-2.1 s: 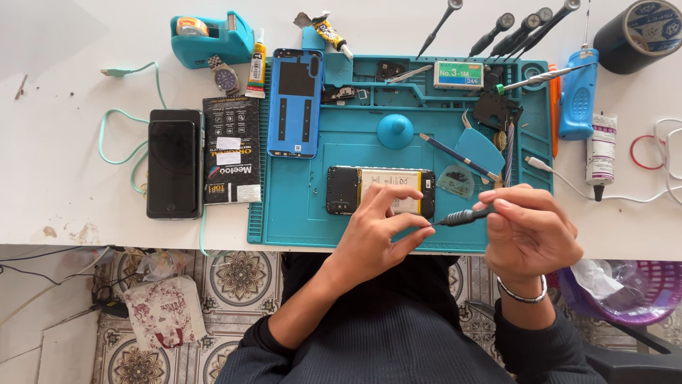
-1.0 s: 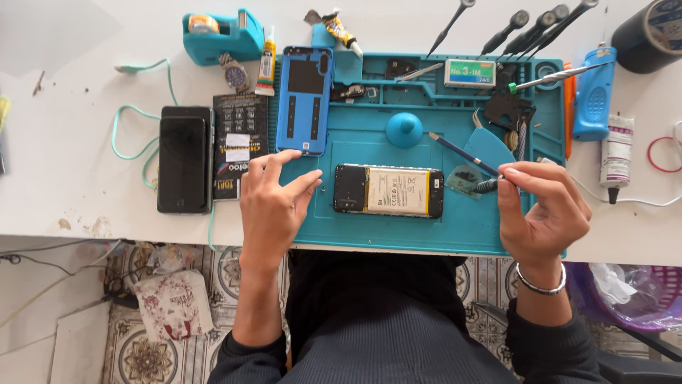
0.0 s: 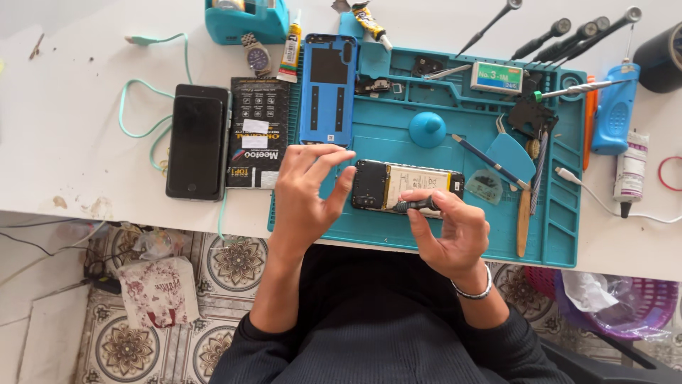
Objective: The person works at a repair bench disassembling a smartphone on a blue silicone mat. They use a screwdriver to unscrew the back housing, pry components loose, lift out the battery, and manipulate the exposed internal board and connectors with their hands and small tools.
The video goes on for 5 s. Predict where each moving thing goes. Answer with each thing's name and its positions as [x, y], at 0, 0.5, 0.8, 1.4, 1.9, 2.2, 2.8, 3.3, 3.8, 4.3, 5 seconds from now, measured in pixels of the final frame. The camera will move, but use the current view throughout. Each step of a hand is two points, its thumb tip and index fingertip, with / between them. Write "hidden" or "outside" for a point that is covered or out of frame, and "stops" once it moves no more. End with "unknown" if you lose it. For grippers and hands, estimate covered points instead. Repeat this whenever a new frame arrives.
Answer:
dark-handled precision screwdriver: [418, 204] [385, 202] [390, 203] [406, 210] [408, 218] [406, 234] [391, 226] [409, 215] [435, 209] [437, 215] [418, 226]
left hand: [351, 169]/[349, 156] [339, 178]/[335, 166] [352, 178]/[349, 167] [414, 209]/[409, 195] [403, 237]/[395, 214] [399, 247]/[390, 216] [351, 241]/[351, 233] [314, 209]/[328, 234] [397, 226]/[391, 215] [384, 209]/[377, 207] [403, 241]/[374, 234]
right hand: [411, 211]/[438, 196] [379, 209]/[400, 192] [380, 209]/[405, 192] [410, 227]/[429, 218] [402, 238]/[420, 218] [409, 240]/[416, 234] [397, 226]/[402, 223] [424, 218]/[435, 208] [471, 209]/[480, 195] [450, 214]/[462, 206] [421, 227]/[427, 222]

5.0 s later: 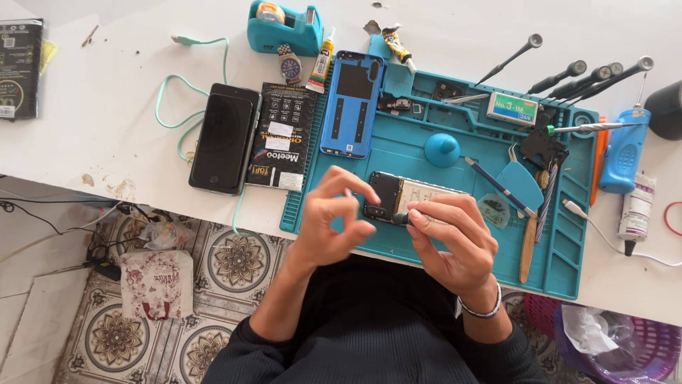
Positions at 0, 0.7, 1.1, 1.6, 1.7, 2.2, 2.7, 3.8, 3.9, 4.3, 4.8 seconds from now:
dark-handled precision screwdriver: [403, 218] [404, 214] [418, 220] [393, 212] [382, 207] [364, 206] [357, 214] [380, 218] [376, 219] [378, 216] [394, 217]
left hand: [386, 231]/[360, 224] [380, 234]/[377, 208] [363, 198]/[358, 191] [357, 189]/[358, 178] [353, 186]/[354, 177] [342, 182]/[344, 174] [351, 186]/[353, 177] [360, 219]/[371, 204] [360, 219]/[364, 215] [366, 224]/[337, 225] [374, 225]/[370, 214]
right hand: [406, 220]/[412, 213] [415, 214]/[426, 207] [429, 219]/[442, 210] [387, 218]/[408, 201] [378, 213]/[395, 197] [358, 210]/[373, 195] [354, 220]/[357, 207] [381, 222]/[389, 218] [378, 222]/[387, 218] [375, 222]/[391, 215] [404, 208]/[416, 204]

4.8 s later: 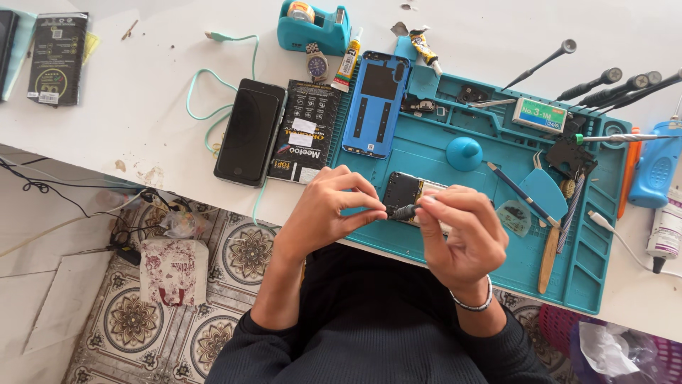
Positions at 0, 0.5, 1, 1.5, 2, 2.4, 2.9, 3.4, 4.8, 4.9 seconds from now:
dark-handled precision screwdriver: [406, 211] [425, 204] [430, 211] [432, 183] [435, 188] [437, 183] [424, 189] [438, 193] [445, 185] [451, 185]
left hand: [386, 219]/[382, 208] [390, 216]/[385, 209] [382, 180]/[381, 169] [376, 175]/[375, 164] [384, 175]/[380, 165] [385, 175]/[382, 165] [382, 175]/[378, 164] [398, 185]/[398, 173] [439, 214]/[428, 186] [445, 204]/[422, 197]
right hand: [417, 203]/[429, 200] [445, 196]/[456, 191] [421, 216]/[438, 197] [423, 191]/[447, 173] [417, 193]/[450, 179] [426, 190]/[449, 173] [411, 197]/[434, 183] [431, 203]/[451, 187] [444, 188]/[456, 185] [447, 186]/[460, 184]

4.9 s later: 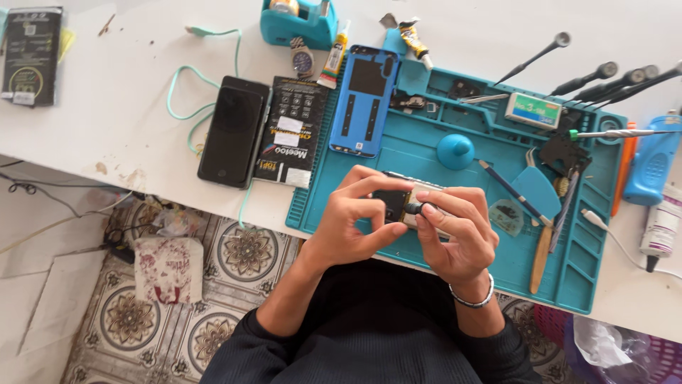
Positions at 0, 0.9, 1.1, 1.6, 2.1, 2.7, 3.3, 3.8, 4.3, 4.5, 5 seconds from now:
dark-handled precision screwdriver: [418, 208] [435, 213] [440, 211] [435, 209] [420, 211] [383, 207] [389, 207] [402, 209] [431, 213] [439, 210] [433, 205]
left hand: [410, 230]/[387, 221] [406, 236]/[405, 216] [406, 226]/[402, 204] [381, 201]/[377, 192] [374, 192]/[379, 185] [360, 226]/[376, 201] [363, 234]/[375, 197] [363, 212]/[351, 225] [399, 222]/[397, 213] [392, 213]/[387, 206] [378, 193]/[376, 190]
right hand: [415, 209]/[426, 208] [437, 215]/[452, 216] [448, 214]/[467, 214] [444, 212]/[463, 213] [426, 209]/[439, 211] [378, 209]/[384, 209] [383, 212]/[392, 210] [399, 206]/[410, 208] [449, 209]/[468, 209] [462, 204]/[478, 205] [445, 196]/[457, 199]

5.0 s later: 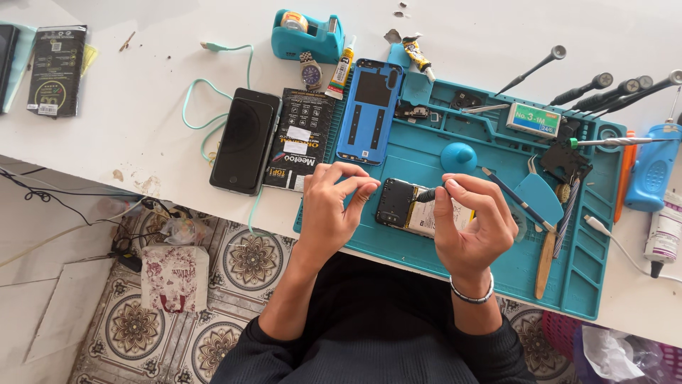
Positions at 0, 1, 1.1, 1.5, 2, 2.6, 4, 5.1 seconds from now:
dark-handled precision screwdriver: [428, 195] [430, 195] [430, 195] [425, 198] [431, 195] [443, 192] [435, 196] [445, 194]
left hand: [377, 186]/[376, 184] [362, 181]/[371, 173] [362, 181]/[370, 174] [386, 198]/[386, 180] [418, 208]/[431, 191] [435, 227]/[423, 204] [400, 208]/[403, 195] [396, 199]/[391, 193]
right hand: [440, 187]/[451, 189] [445, 185]/[455, 186] [444, 184]/[453, 186] [423, 203]/[433, 202] [430, 200]/[440, 194] [447, 193]/[459, 192] [437, 192]/[448, 189] [474, 193]/[488, 190]

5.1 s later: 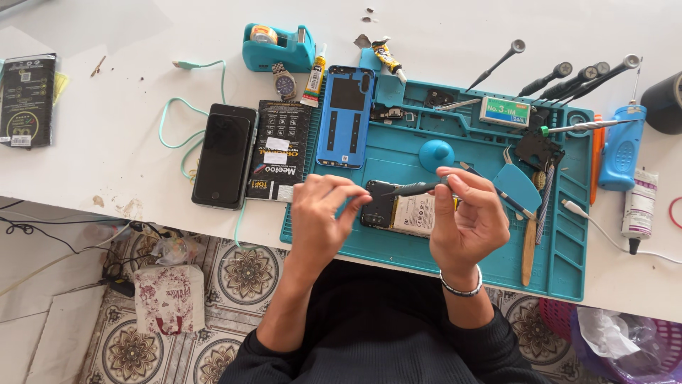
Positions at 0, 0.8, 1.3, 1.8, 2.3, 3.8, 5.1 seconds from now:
dark-handled precision screwdriver: [413, 189] [416, 181] [406, 183] [406, 180] [395, 183] [400, 185] [372, 189]
left hand: [369, 198]/[364, 193] [354, 183]/[353, 181] [351, 182]/[353, 180] [381, 183]/[389, 166] [374, 188]/[374, 198] [367, 200]/[362, 193] [371, 198]/[375, 177]
right hand: [440, 186]/[453, 182] [427, 176]/[436, 176] [411, 179]/[423, 184] [399, 183]/[415, 172] [396, 182]/[406, 183] [425, 181]/[432, 179] [366, 195]/[371, 194]

